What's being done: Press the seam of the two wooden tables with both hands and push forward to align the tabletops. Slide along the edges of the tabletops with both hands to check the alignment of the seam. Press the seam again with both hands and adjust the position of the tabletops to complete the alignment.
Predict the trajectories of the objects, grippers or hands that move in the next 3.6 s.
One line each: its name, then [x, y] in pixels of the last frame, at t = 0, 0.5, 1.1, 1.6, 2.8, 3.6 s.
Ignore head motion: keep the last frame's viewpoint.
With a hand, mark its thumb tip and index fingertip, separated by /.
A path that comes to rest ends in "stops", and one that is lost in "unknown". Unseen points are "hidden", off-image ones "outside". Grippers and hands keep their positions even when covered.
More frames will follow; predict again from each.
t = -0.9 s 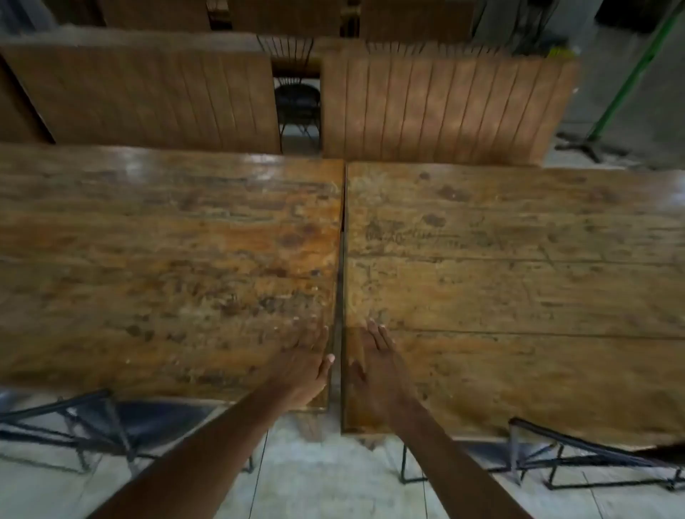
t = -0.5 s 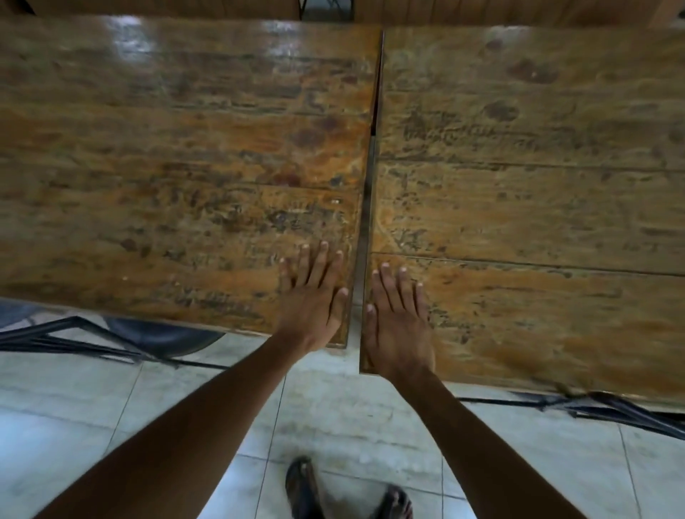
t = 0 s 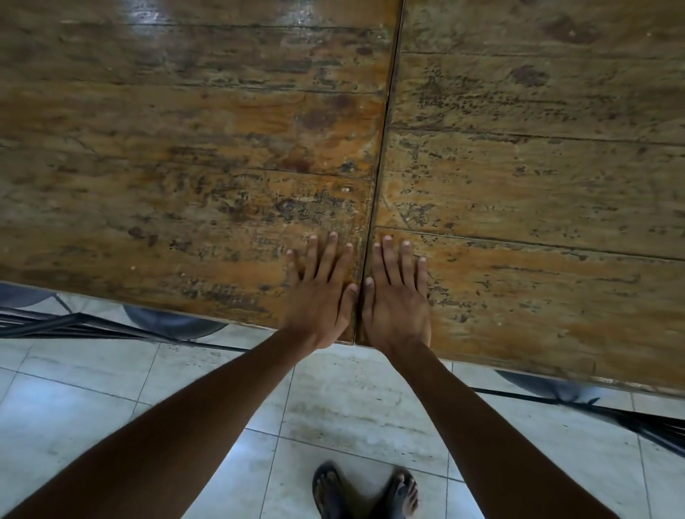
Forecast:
worn orange-brown wooden table: [177, 161] [96, 130] [96, 130] [96, 130] [96, 130] outside
yellow-brown wooden plank table: [541, 187] [562, 190] [562, 190] hidden hidden hidden
left hand: [352, 282]/[344, 246] [349, 285]/[346, 240] outside outside outside outside
right hand: [372, 279]/[384, 245] [371, 271]/[379, 242] outside outside outside outside

